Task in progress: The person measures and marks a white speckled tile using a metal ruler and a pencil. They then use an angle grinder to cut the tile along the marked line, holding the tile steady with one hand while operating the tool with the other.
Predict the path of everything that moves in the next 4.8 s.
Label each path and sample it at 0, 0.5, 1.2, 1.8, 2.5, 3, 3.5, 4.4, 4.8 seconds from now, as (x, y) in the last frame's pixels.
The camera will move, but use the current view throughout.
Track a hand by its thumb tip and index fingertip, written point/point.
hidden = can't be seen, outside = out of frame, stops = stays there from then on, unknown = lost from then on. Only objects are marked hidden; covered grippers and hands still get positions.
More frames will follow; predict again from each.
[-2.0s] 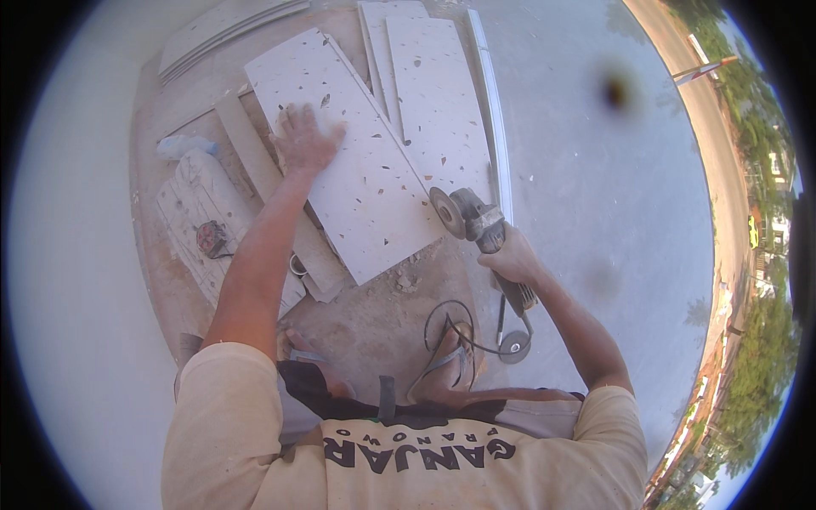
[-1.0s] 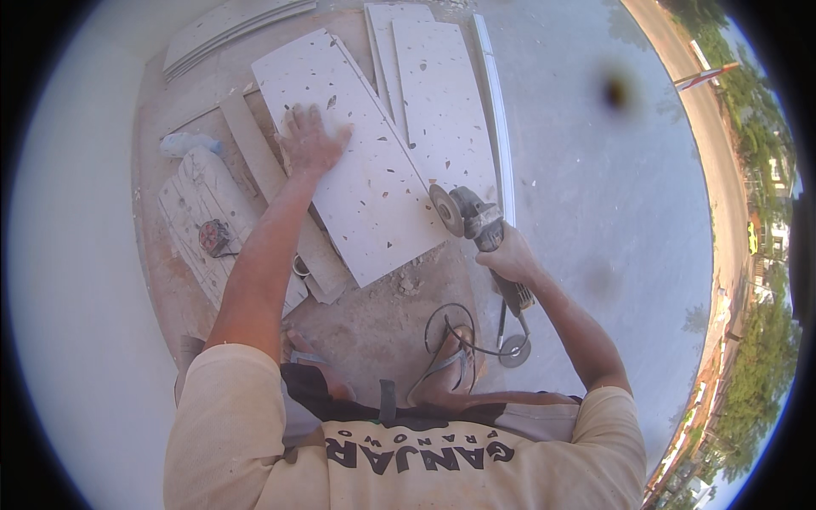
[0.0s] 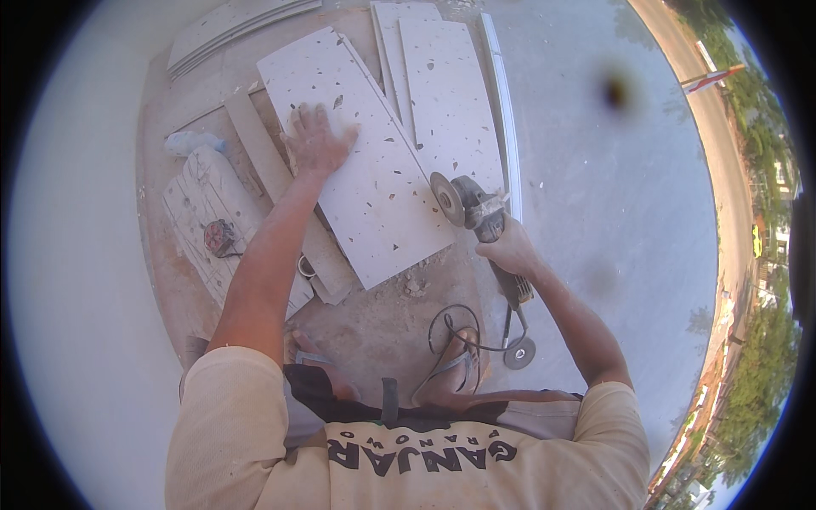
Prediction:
angle grinder: (488, 223) (487, 222) (482, 215) (478, 207) (472, 196) (470, 195) (467, 182) (463, 175) (462, 173)
right hand: (482, 248)/(497, 212) (482, 246)/(493, 220) (475, 238)/(488, 207) (470, 229)/(481, 199) (467, 219)/(481, 196) (462, 216)/(474, 193) (459, 204)/(472, 184) (454, 196)/(466, 177) (453, 196)/(466, 178)

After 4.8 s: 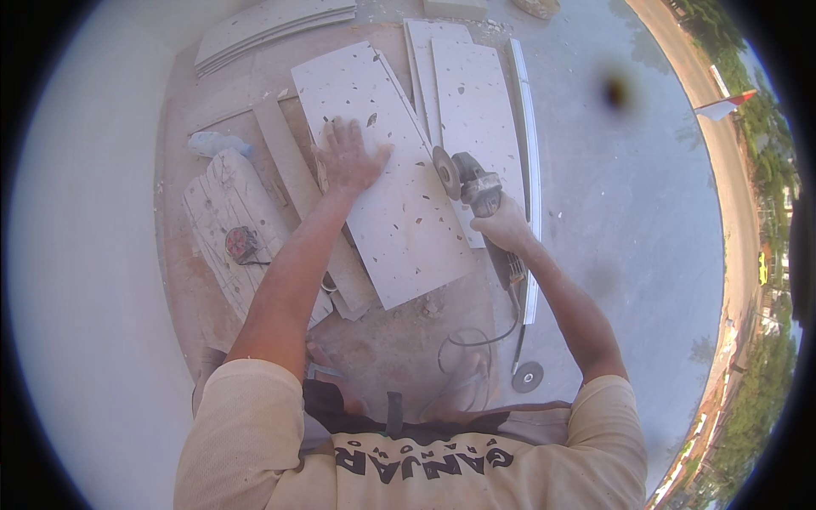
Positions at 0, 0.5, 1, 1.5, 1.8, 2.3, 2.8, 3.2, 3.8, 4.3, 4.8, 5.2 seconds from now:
angle grinder: (486, 200) (482, 196) (479, 190) (477, 184) (476, 182) (473, 178) (472, 175) (470, 172) (467, 168) (465, 165) (461, 157) (460, 159)
right hand: (477, 222)/(489, 205) (474, 217)/(486, 201) (470, 210)/(484, 195) (469, 204)/(480, 189) (469, 203)/(480, 189) (466, 199)/(479, 184) (464, 198)/(476, 183) (463, 192)/(474, 179) (460, 189)/(472, 175) (456, 185)/(468, 172) (451, 178)/(464, 165) (453, 179)/(467, 165)

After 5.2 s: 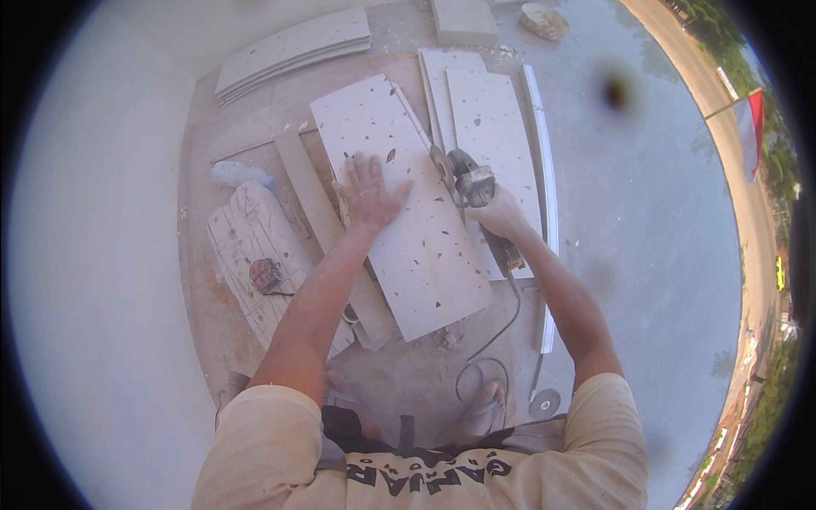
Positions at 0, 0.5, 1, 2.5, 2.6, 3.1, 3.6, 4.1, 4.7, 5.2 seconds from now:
angle grinder: (479, 193) (483, 194) (478, 182) (473, 178) (473, 177) (471, 167) (466, 165) (465, 162) (467, 158) (557, 222)
right hand: (473, 213)/(486, 198) (476, 213)/(486, 201) (470, 201)/(478, 189) (467, 198)/(474, 190) (467, 196)/(473, 187) (463, 183)/(472, 174) (459, 182)/(469, 174) (457, 181)/(467, 173) (459, 175)/(469, 168) (544, 241)/(552, 226)

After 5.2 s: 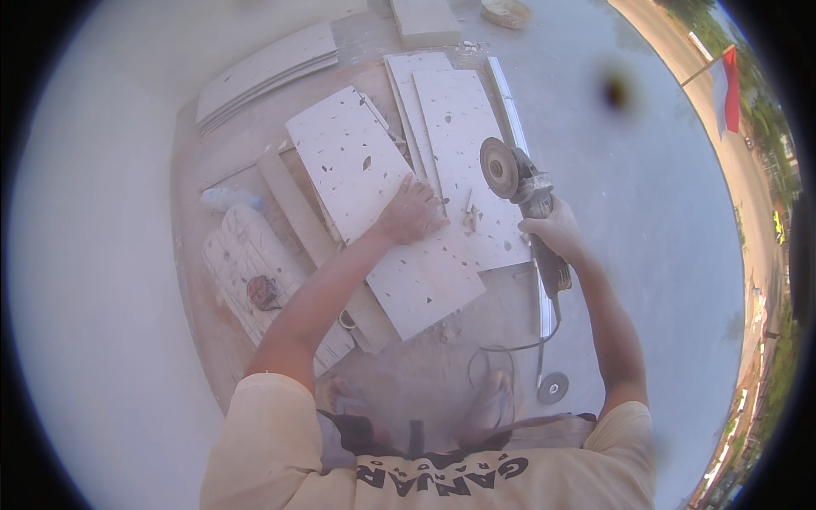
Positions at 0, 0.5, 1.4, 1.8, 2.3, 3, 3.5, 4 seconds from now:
angle grinder: (535, 204) (559, 230) (493, 213) (488, 212) (494, 211) (492, 207) stops
white speckled tile: (384, 212) (388, 221) (394, 236) (408, 238) stops
left hand: (442, 220)/(432, 195) (463, 235)/(442, 239) (377, 173)/(356, 150) (390, 175)/(365, 149) (398, 173)/(371, 146) stops
right hand: (525, 225)/(532, 208) (546, 248)/(550, 231) (483, 232)/(488, 219) (479, 232)/(488, 220) (487, 230)/(494, 221) (483, 226)/(490, 217) stops

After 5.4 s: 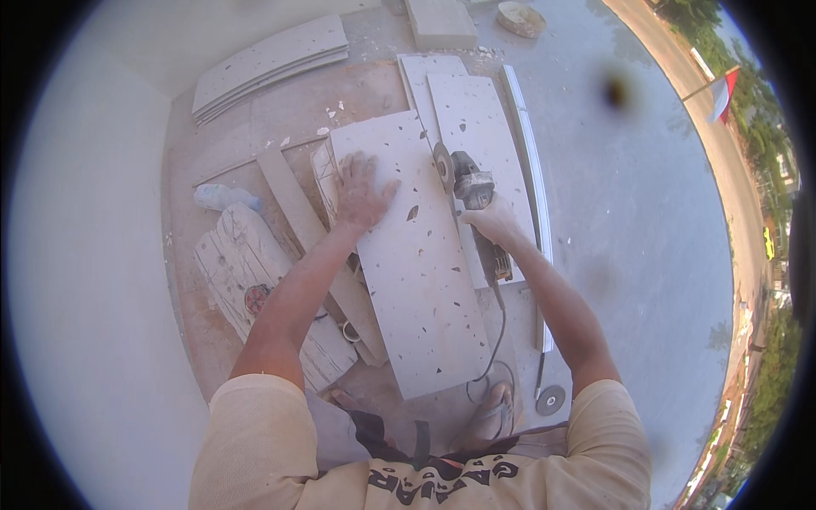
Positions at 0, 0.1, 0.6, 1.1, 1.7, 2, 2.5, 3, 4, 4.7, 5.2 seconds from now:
angle grinder: (478, 200) (478, 200) (479, 194) (478, 192) (481, 195) (479, 191) (479, 185) (476, 183) (472, 180) stops
right hand: (468, 217)/(478, 208) (468, 218)/(477, 208) (467, 211)/(476, 203) (468, 209)/(477, 202) (471, 213)/(478, 205) (470, 209)/(477, 199) (470, 202)/(478, 194) (466, 198)/(478, 192) (463, 195)/(472, 192) (464, 206)/(473, 200) (463, 200)/(469, 191)

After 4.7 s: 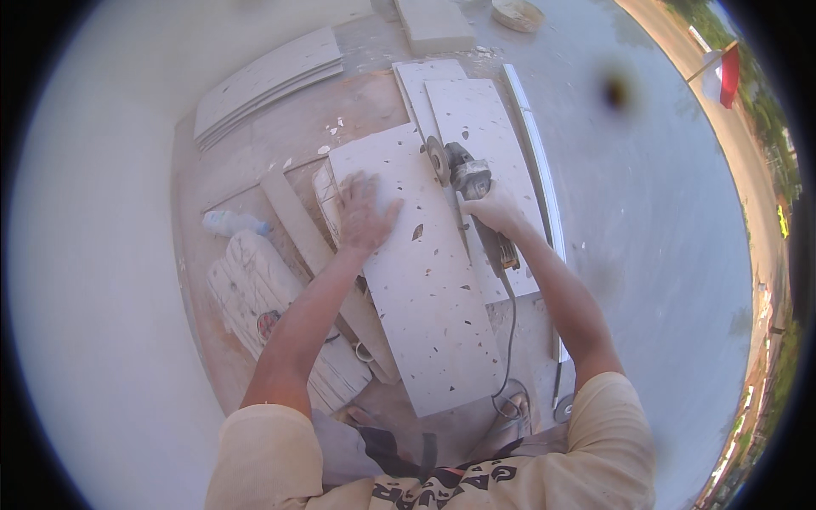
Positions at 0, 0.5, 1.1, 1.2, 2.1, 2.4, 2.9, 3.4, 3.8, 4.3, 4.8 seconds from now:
angle grinder: (476, 190) (472, 186) (466, 177) (466, 176) (538, 236) (567, 267) (524, 275) (440, 281) (408, 276) (342, 278) (237, 311)
left hand: (399, 203)/(374, 176) (396, 204)/(373, 176) (395, 206)/(373, 178) (395, 206)/(373, 178) (395, 202)/(371, 175) (406, 214)/(385, 188) (502, 390)/(503, 343) (465, 384)/(437, 347) (444, 379)/(414, 340) (386, 330)/(380, 313) (269, 331)/(267, 328)
right hand: (467, 208)/(478, 201) (466, 201)/(473, 192) (458, 192)/(471, 186) (457, 192)/(470, 187) (523, 256)/(533, 243) (552, 288)/(559, 271) (517, 272)/(507, 279) (431, 268)/(423, 271) (399, 261)/(393, 265) (336, 274)/(337, 277) (372, 296)/(375, 261)

